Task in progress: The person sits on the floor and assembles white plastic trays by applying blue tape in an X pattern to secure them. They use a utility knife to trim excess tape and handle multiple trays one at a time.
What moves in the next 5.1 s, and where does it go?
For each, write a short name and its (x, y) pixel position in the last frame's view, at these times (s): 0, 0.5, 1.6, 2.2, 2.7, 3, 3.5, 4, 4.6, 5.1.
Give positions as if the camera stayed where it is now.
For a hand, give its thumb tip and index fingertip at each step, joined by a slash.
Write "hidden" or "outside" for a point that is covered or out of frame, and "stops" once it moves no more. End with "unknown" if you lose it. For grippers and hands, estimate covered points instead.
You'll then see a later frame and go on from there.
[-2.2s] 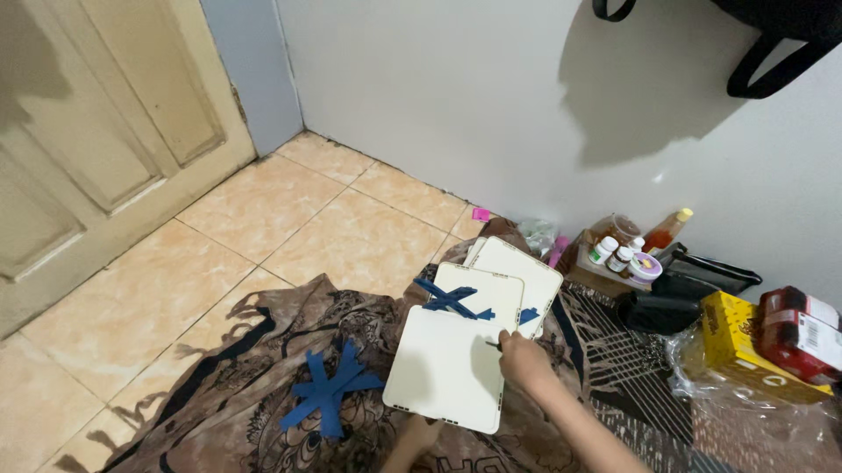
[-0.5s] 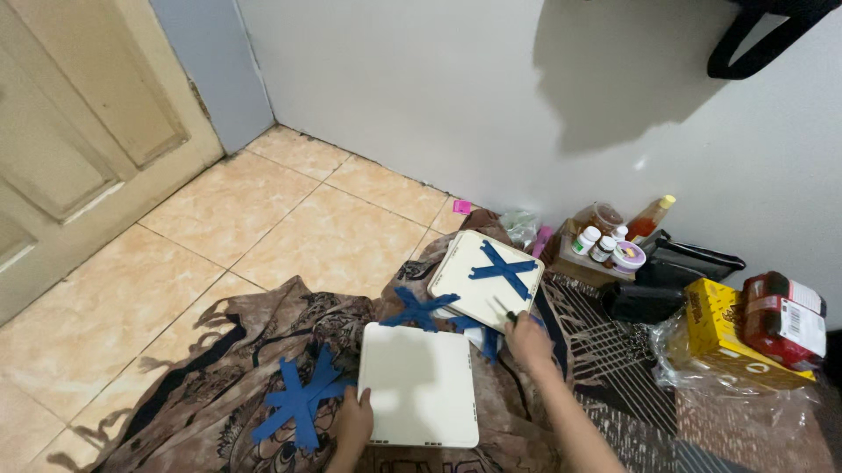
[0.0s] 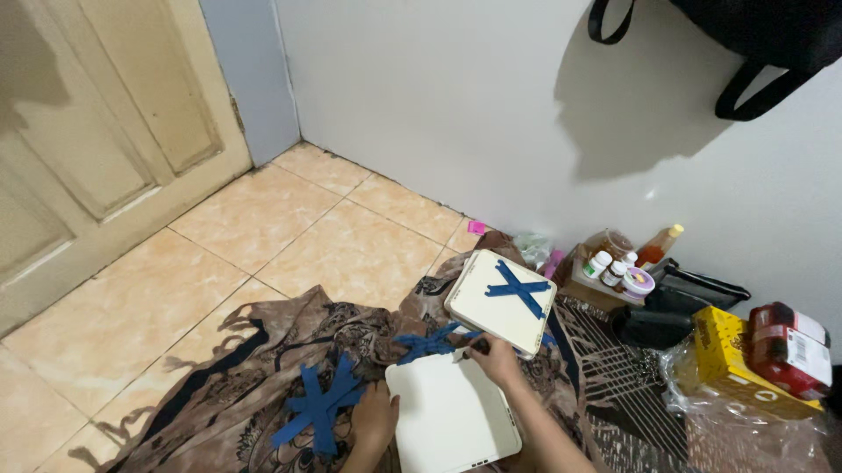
black-handled utility knife: (476, 344) (472, 343) (458, 336) (471, 346) (456, 346) (458, 339) (453, 343) (456, 334) (450, 340) (455, 344)
left hand: (399, 399)/(384, 391) (425, 336)/(422, 326) (419, 339)/(416, 333) (411, 336)/(408, 332) stops
right hand: (468, 352)/(474, 346) (463, 346)/(468, 340) (449, 338)/(455, 329) (461, 347)/(471, 339) (449, 346)/(459, 333) (449, 335)/(459, 328) (445, 347)/(452, 332) (450, 336)/(458, 328) (443, 346)/(449, 334) (449, 346)/(459, 333)

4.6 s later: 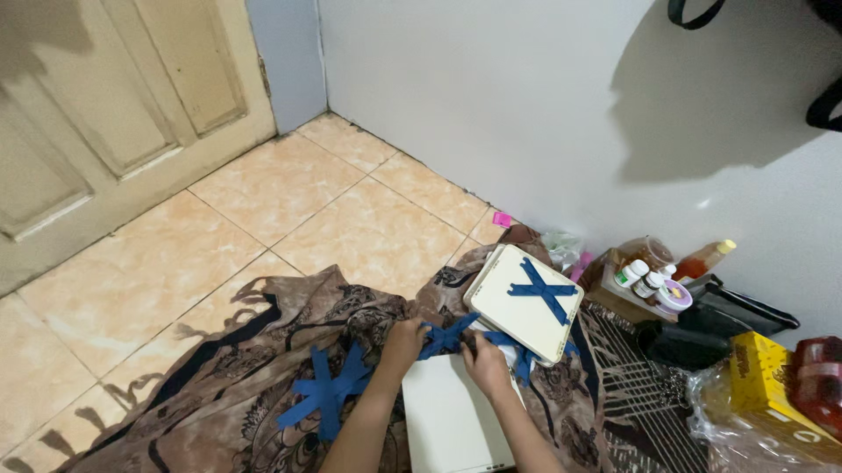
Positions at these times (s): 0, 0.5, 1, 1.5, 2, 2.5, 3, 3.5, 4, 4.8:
white square plastic tray: (458, 414) (458, 414) (442, 394) (513, 331) (499, 340) (468, 365) (475, 376) (484, 360) (476, 361) (472, 366)
blue X-shaped piece: (446, 338) (449, 338) (433, 321) (420, 309) (445, 324) (407, 374) (407, 373) (408, 365) (408, 354) (401, 399)
black-handled utility knife: (468, 340) (473, 344) (518, 340) (566, 334) (558, 417) (520, 383) (529, 400) (539, 395) (518, 410) (526, 370)
left hand: (432, 327)/(425, 326) (432, 329)/(425, 327) (405, 323)/(408, 315) (390, 339)/(398, 294) (475, 354)/(471, 316) (480, 401)/(461, 347) (487, 407)/(459, 363) (497, 403)/(458, 359) (491, 404)/(448, 358) (483, 382)/(450, 340)
right hand: (461, 346)/(468, 334) (467, 346)/(478, 334) (507, 344)/(524, 334) (537, 325)/(544, 319) (531, 400)/(544, 393) (497, 391)/(502, 371) (507, 407)/(506, 393) (514, 391)/(514, 391) (505, 411)/(506, 387) (500, 373)/(501, 357)

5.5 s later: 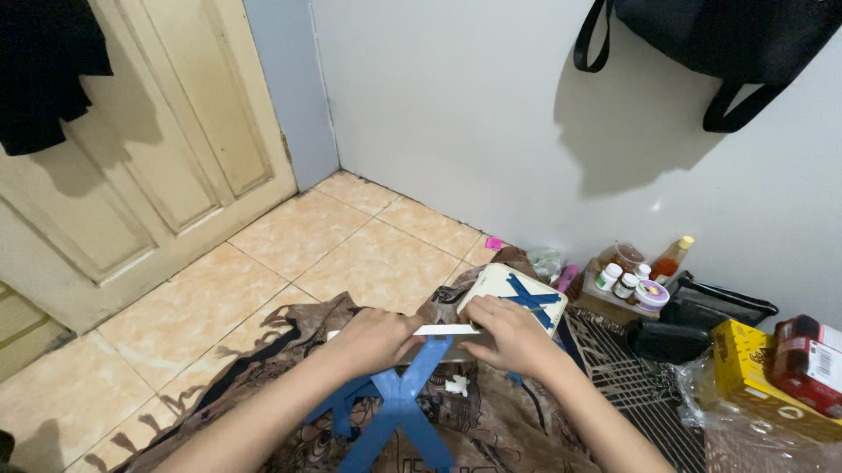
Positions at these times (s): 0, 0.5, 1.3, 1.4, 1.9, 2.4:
white square plastic tray: (410, 342) (413, 287) (437, 257) (439, 257) (440, 263) (441, 254)
blue X-shaped piece: (399, 401) (418, 376) hidden hidden hidden hidden
black-handled utility knife: (504, 337) (529, 341) (550, 369) (553, 369) (554, 382) (552, 342)
left hand: (421, 340)/(409, 333) (428, 386)/(422, 303) (414, 348)/(438, 321) (412, 350)/(436, 323) (413, 359)/(434, 334) (426, 340)/(436, 296)
right hand: (460, 347)/(470, 325) (467, 349)/(461, 345) (468, 375)/(468, 380) (468, 377)/(468, 383) (466, 390)/(466, 395) (463, 347)/(471, 348)

